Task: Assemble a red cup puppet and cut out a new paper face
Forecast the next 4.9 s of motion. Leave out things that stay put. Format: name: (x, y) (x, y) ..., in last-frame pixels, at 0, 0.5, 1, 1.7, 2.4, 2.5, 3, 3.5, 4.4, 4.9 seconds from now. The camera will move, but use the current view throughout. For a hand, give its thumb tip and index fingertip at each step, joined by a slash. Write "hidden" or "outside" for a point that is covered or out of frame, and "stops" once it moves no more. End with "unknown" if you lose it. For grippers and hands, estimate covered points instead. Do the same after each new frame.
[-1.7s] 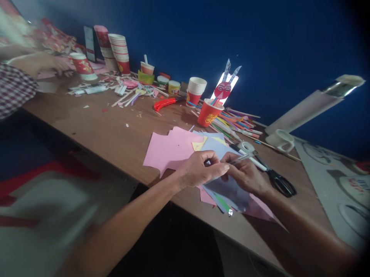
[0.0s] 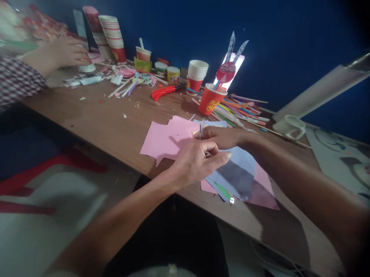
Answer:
black and clear pen: (202, 131) (204, 128) (232, 139) (248, 172) (247, 189) (245, 189) (244, 189) (268, 172) (264, 158) (264, 158)
left hand: (231, 154)/(217, 164) (232, 154)/(217, 165) (232, 155)/(218, 165) (233, 157)/(217, 165) (233, 155)/(217, 164) (234, 155)/(218, 165) (232, 156)/(218, 165) (232, 154)/(219, 167) (242, 160)/(231, 175) (243, 159)/(231, 178)
right hand: (202, 149)/(206, 154) (199, 146)/(208, 150) (215, 148)/(220, 153) (231, 171)/(232, 177) (228, 183)/(227, 186) (226, 183)/(225, 186) (226, 183)/(225, 187) (255, 167)/(253, 173) (254, 152)/(253, 158) (254, 152)/(253, 158)

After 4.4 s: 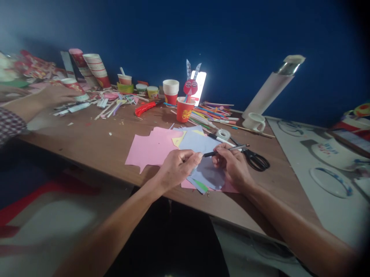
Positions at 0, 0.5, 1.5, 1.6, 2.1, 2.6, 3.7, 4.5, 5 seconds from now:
black and clear pen: (224, 151) (224, 151) (226, 189) (223, 191) (217, 190) (220, 188) (224, 165) (223, 156) (210, 138)
right hand: (217, 148)/(217, 152) (217, 148)/(217, 153) (210, 186)/(208, 191) (208, 185)/(206, 191) (204, 183)/(203, 190) (207, 182)/(207, 189) (211, 165)/(214, 174) (207, 158)/(210, 168) (197, 150)/(202, 158)

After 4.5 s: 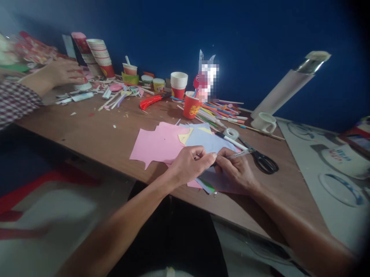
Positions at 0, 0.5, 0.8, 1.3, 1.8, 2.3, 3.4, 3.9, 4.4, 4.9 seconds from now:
black and clear pen: (234, 156) (221, 137) (211, 135) (198, 133) (190, 135) (190, 134) (229, 147) (232, 144) (233, 143) (243, 135)
small clear glue tube: hidden hidden hidden hidden hidden hidden (201, 167) (174, 126) (186, 134) hidden
left hand: (216, 156)/(204, 167) (215, 155)/(204, 167) (216, 155)/(202, 166) (215, 154)/(202, 165) (216, 155)/(203, 166) (215, 154)/(203, 166) (206, 150)/(207, 164) (172, 129)/(176, 126) (183, 129)/(180, 124) (208, 131)/(214, 127)
right hand: (216, 157)/(219, 168) (206, 149)/(211, 157) (201, 147)/(206, 153) (191, 147)/(198, 151) (188, 150)/(194, 153) (189, 151)/(194, 155) (227, 142)/(225, 148) (227, 142)/(225, 144) (233, 139)/(225, 142) (246, 133)/(242, 134)

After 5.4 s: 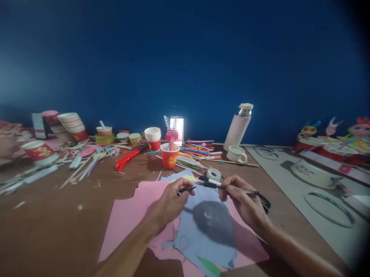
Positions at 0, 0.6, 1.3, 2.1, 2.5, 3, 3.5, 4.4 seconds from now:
black and clear pen: (224, 188) (223, 193) (220, 199) (239, 170) (228, 170) (230, 172) stops
light blue paper sheet: (206, 227) (206, 227) (206, 227) (206, 227) (206, 227) (206, 227) (206, 227) (204, 217)
pen cap: (187, 189) (193, 192) (200, 199) hidden hidden hidden hidden hidden
left hand: (187, 194)/(194, 187) (194, 196)/(199, 191) (197, 202)/(203, 197) (187, 180)/(188, 176) (185, 180)/(187, 180) (183, 180)/(186, 180) (181, 185)/(184, 186) outside/(216, 271)
right hand: (227, 185)/(224, 188) (224, 189)/(222, 194) (220, 195)/(220, 201) (238, 168)/(232, 168) (233, 174)/(227, 168) (220, 186)/(216, 186) outside/(219, 256) (231, 239)/(226, 240)

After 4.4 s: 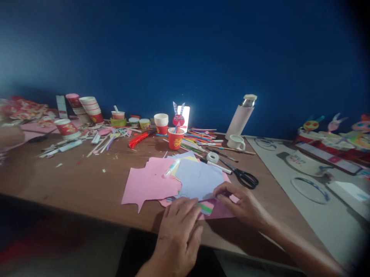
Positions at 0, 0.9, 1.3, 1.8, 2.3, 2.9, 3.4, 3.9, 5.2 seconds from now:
light blue paper sheet: (200, 180) (206, 165) (191, 182) (183, 180) (142, 173) (161, 173) (152, 169) (157, 151) (167, 158)
black-handled scissors: (239, 175) (239, 175) (239, 175) (239, 175) (239, 175) (240, 174) (240, 162) (210, 180) (207, 185)
left hand: (196, 228)/(204, 208) (201, 219)/(205, 207) (168, 185)/(188, 185) (191, 201)/(191, 219) (168, 195)/(167, 220) (162, 189)/(160, 203) (166, 184)/(163, 206) (180, 166)/(182, 180) (195, 178)/(197, 186)
right hand: (219, 195)/(215, 196) (228, 172)/(226, 170) (223, 195)/(220, 199) (220, 186)/(212, 183) (237, 167)/(233, 166) (245, 176)/(242, 174) (242, 163)/(234, 159) (221, 199)/(213, 200) (215, 204)/(208, 203)

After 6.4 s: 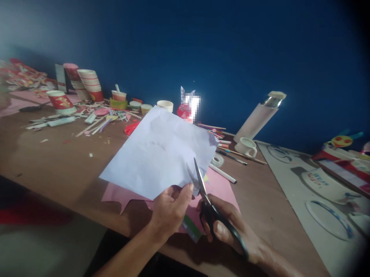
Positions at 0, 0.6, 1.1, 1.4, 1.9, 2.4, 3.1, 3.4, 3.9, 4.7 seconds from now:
light blue paper sheet: (161, 155) (162, 155) (163, 154) (164, 154) (169, 153) (176, 154) (177, 154) (179, 158) (234, 124) (208, 144)
black-handled scissors: (208, 206) (208, 207) (209, 207) (209, 207) (211, 209) (211, 211) (210, 212) (219, 205) (254, 185) (216, 181)
left hand: (191, 184)/(191, 199) (192, 183)/(193, 196) (192, 184)/(194, 198) (191, 184)/(194, 199) (192, 183)/(193, 201) (191, 185)/(191, 201) (190, 187)/(189, 199) (175, 172)/(187, 180) (200, 138)/(203, 142) (188, 142)/(199, 151)
right hand: (215, 226)/(205, 220) (215, 225)/(205, 220) (215, 227)/(203, 220) (214, 226)/(203, 221) (216, 231)/(210, 227) (218, 233)/(212, 230) (215, 234)/(211, 229) (230, 224)/(212, 217) (272, 208)/(235, 193) (211, 197)/(206, 186)

